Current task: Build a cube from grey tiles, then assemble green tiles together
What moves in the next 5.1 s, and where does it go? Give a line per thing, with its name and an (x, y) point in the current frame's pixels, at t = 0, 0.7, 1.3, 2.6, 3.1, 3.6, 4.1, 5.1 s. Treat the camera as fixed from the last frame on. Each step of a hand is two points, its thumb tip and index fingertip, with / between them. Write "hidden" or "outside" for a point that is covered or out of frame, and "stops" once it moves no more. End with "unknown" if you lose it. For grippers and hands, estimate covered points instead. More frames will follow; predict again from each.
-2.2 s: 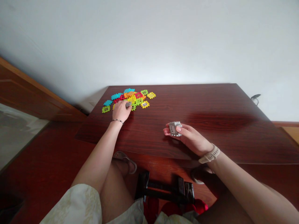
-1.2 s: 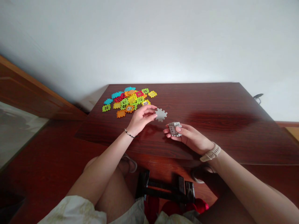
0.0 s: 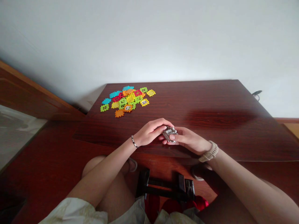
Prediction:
stack of grey tiles: (170, 134) (172, 128) (169, 125) (173, 125) (172, 127) (171, 124) stops
left hand: (167, 127)/(173, 128) (174, 133)/(176, 119) (173, 133)/(174, 117) (171, 132)/(172, 120) (169, 132)/(168, 126) (169, 128)/(171, 119) (167, 128)/(166, 112) (164, 128)/(166, 127)
right hand: (168, 137)/(162, 133) (171, 126)/(163, 129) (174, 124)/(164, 127) (175, 130)/(172, 123) (175, 131)/(172, 127) (173, 129)/(172, 118) (173, 129)/(173, 116) (174, 128)/(170, 117)

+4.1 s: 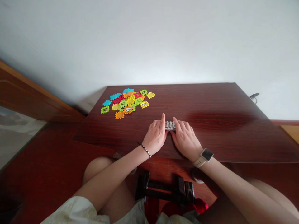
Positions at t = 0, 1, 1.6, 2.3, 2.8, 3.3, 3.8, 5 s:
left hand: (166, 130)/(166, 114) (163, 131)/(166, 129) (164, 131)/(166, 128) (166, 129)/(167, 119) (171, 130)/(168, 119) (174, 131)/(169, 118) (174, 131)/(171, 119) (170, 122)/(172, 128)
right hand: (173, 131)/(172, 119) (173, 131)/(170, 119) (172, 130)/(170, 127) (171, 130)/(172, 128) (170, 131)/(171, 130) (171, 132)/(172, 130) (170, 133)/(168, 127) (168, 134)/(167, 130)

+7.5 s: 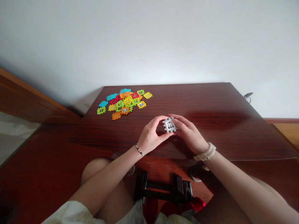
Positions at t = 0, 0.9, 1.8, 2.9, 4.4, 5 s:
left hand: (172, 133)/(169, 119) (170, 131)/(165, 115) (171, 136)/(168, 117) (172, 141)/(166, 119) (169, 131)/(172, 120) (167, 130)/(170, 120)
right hand: (174, 120)/(169, 116) (170, 132)/(170, 115) (171, 136)/(170, 115) (168, 135)/(166, 121) (172, 129)/(172, 116) (174, 126)/(171, 117)

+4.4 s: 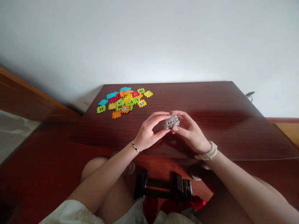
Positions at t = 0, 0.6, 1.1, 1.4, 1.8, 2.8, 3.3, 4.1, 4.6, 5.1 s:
stack of grey tiles: (171, 122) (170, 122) (172, 122) (173, 122) (169, 125) (168, 126) (167, 127) (164, 127) (165, 130) (168, 126)
left hand: (169, 129)/(172, 118) (167, 129)/(170, 119) (172, 132)/(168, 120) (172, 133)/(169, 121) (171, 128)/(164, 124) (173, 131)/(164, 126) (175, 132)/(168, 120) (175, 130)/(169, 123) (176, 132)/(170, 124) (175, 128)/(173, 125)
right hand: (172, 128)/(172, 114) (174, 124)/(172, 116) (172, 128)/(172, 116) (171, 130)/(172, 115) (167, 133)/(166, 120) (169, 133)/(165, 121) (169, 132)/(164, 122) (167, 133)/(161, 122) (166, 134)/(158, 123) (168, 130)/(164, 120)

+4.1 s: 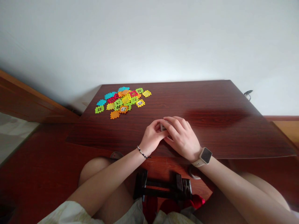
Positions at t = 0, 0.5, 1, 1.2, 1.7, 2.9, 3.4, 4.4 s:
stack of grey tiles: (163, 128) (164, 130) (167, 126) (171, 121) (182, 113) (175, 120) (170, 125) (168, 129)
plain grey tile: hidden hidden hidden hidden (187, 144) (168, 127) hidden hidden
left hand: (174, 130)/(168, 123) (175, 132)/(169, 124) (173, 128)/(172, 125) (165, 123)/(162, 118) (187, 162)/(192, 148) (168, 133)/(169, 112) (171, 132)/(170, 113) (169, 134)/(173, 120)
right hand: (166, 133)/(159, 122) (165, 134)/(157, 124) (167, 130)/(163, 120) (168, 126)/(168, 115) (178, 114)/(182, 106) (175, 124)/(173, 113) (174, 126)/(167, 118) (171, 127)/(165, 121)

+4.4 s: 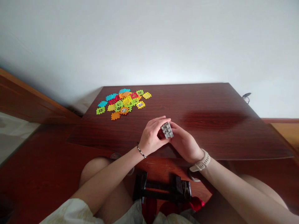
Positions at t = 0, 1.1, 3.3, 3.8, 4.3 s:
stack of grey tiles: (167, 130) (183, 121) (223, 97) (221, 100) (223, 100)
left hand: (168, 135)/(172, 121) (174, 141)/(174, 121) (171, 136)/(175, 125) (169, 135)/(174, 125) (168, 134)/(174, 125)
right hand: (170, 128)/(164, 122) (179, 125)/(179, 120) (218, 97)/(230, 96) (217, 100)/(234, 95) (211, 99)/(229, 88)

